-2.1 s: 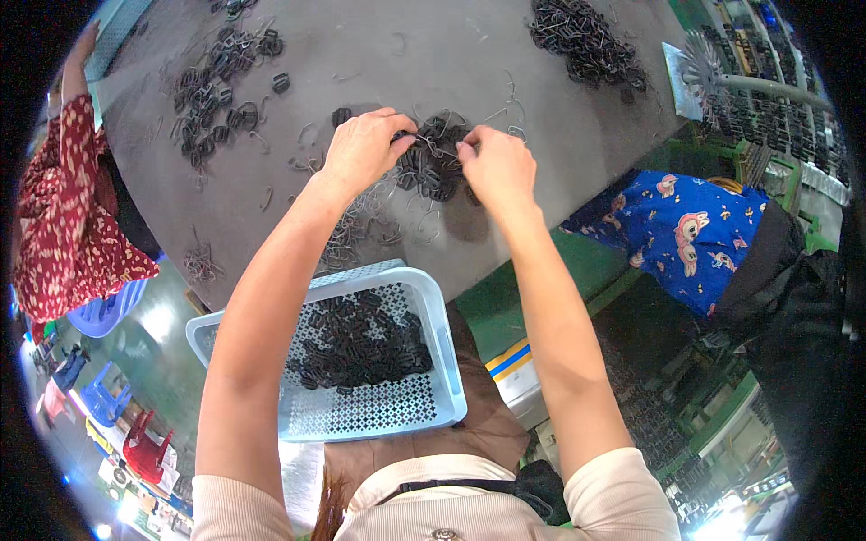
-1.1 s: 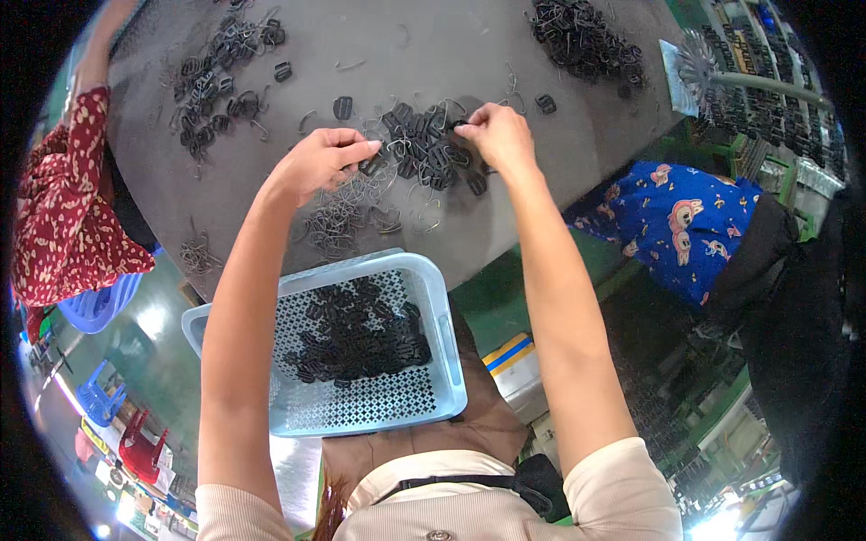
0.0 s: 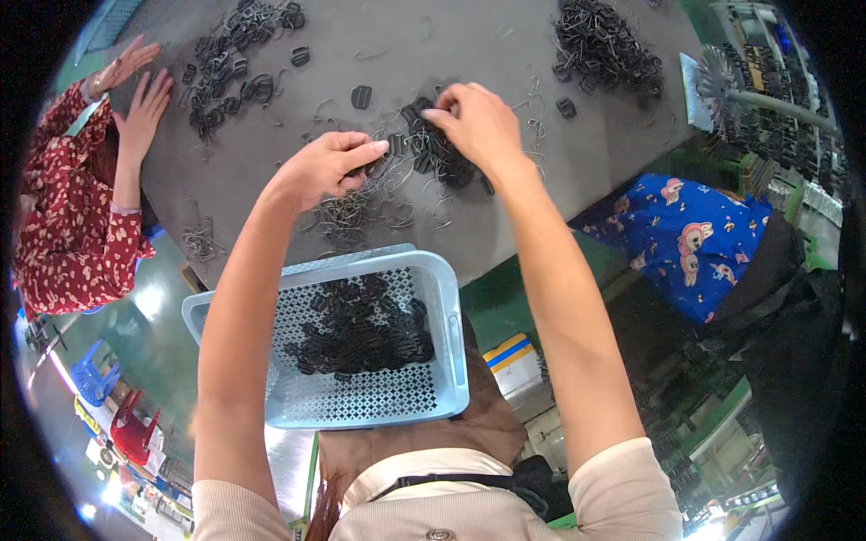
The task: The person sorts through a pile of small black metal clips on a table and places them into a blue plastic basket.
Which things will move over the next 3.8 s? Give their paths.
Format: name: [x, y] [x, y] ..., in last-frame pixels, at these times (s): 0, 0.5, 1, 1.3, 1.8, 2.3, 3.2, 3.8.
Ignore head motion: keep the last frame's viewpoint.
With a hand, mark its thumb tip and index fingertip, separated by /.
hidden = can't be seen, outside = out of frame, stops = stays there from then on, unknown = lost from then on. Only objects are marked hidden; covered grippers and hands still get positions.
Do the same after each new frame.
handful of black metal clips: hidden hidden [365, 95] [495, 96] [458, 118] [401, 334] hidden hidden
left hand: [376, 159]/[366, 172] [356, 160]/[349, 169] [364, 130]/[367, 142] [409, 116]/[410, 94] [407, 112]/[392, 101] [363, 340]/[359, 316] [420, 125]/[424, 112] [443, 151]/[433, 135]
right hand: [429, 117]/[445, 109] [462, 116]/[471, 115] [366, 95]/[382, 83] [481, 74]/[476, 72] [467, 119]/[457, 105] [417, 319]/[416, 294] [472, 193]/[490, 188] [464, 147]/[474, 145]

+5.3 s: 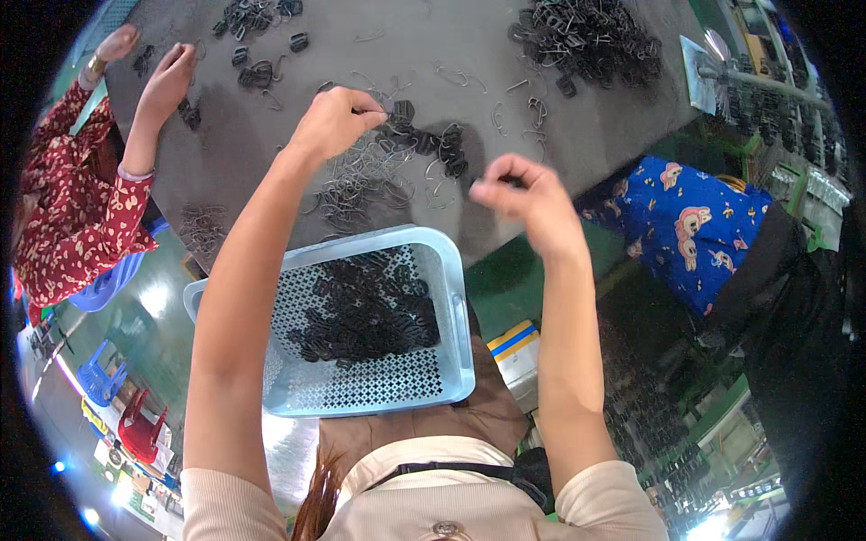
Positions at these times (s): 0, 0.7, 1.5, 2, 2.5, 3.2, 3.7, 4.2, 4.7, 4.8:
handful of black metal clips: hidden hidden hidden hidden hidden hidden hidden [342, 140] [324, 168] [317, 169]
handful of black metal clips: hidden hidden hidden hidden hidden hidden [463, 139] [418, 131] [428, 136] [394, 133]
left hand: [381, 117]/[371, 111] [379, 130]/[364, 141] [441, 145]/[430, 135] [454, 137]/[440, 140] [374, 141]/[363, 141] [373, 125]/[348, 118] [390, 144]/[369, 121] [370, 148]/[361, 147] [344, 142]/[350, 154] [317, 134]/[340, 156]
right hand: [475, 193]/[486, 189] [459, 165]/[471, 149] [520, 128]/[529, 117] [533, 125]/[545, 114] [489, 167]/[495, 158] [409, 149]/[427, 136] [473, 140]/[477, 137] [417, 142]/[427, 126] [410, 150]/[413, 135] [395, 141]/[398, 125]

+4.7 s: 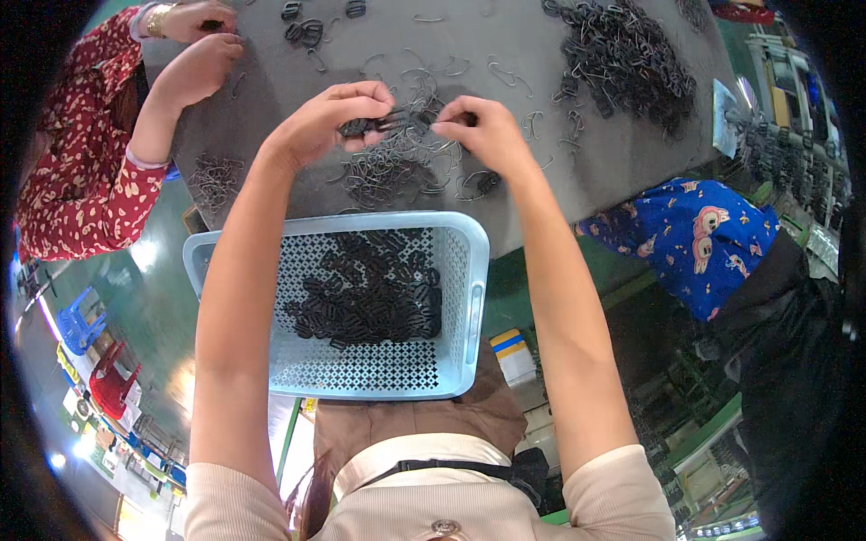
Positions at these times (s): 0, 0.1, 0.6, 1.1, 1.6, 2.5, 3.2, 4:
light blue plastic basket: [355, 306] [355, 306] [355, 306] [355, 306] [355, 306] [365, 267] [354, 280] [364, 311]
handful of black metal clips: [463, 120] [428, 114] [493, 226] hidden hidden hidden hidden hidden
small black metal clip: hidden hidden [468, 132] [482, 126] [366, 277] hidden hidden hidden
small black metal clip: [487, 181] [487, 181] [487, 181] [488, 186] [521, 175] hidden hidden hidden
left hand: [385, 104]/[386, 120] [365, 84]/[381, 112] [454, 118]/[449, 107] [471, 133]/[456, 116] [402, 295]/[386, 280] [288, 360]/[261, 359] [300, 370]/[279, 373] [356, 389]/[348, 367]
right hand: [443, 130]/[448, 117] [428, 122]/[433, 107] [450, 239]/[459, 226] [485, 191]/[499, 183] [529, 177]/[529, 177] [560, 172]/[569, 160] [533, 151]/[563, 127] [457, 26]/outside

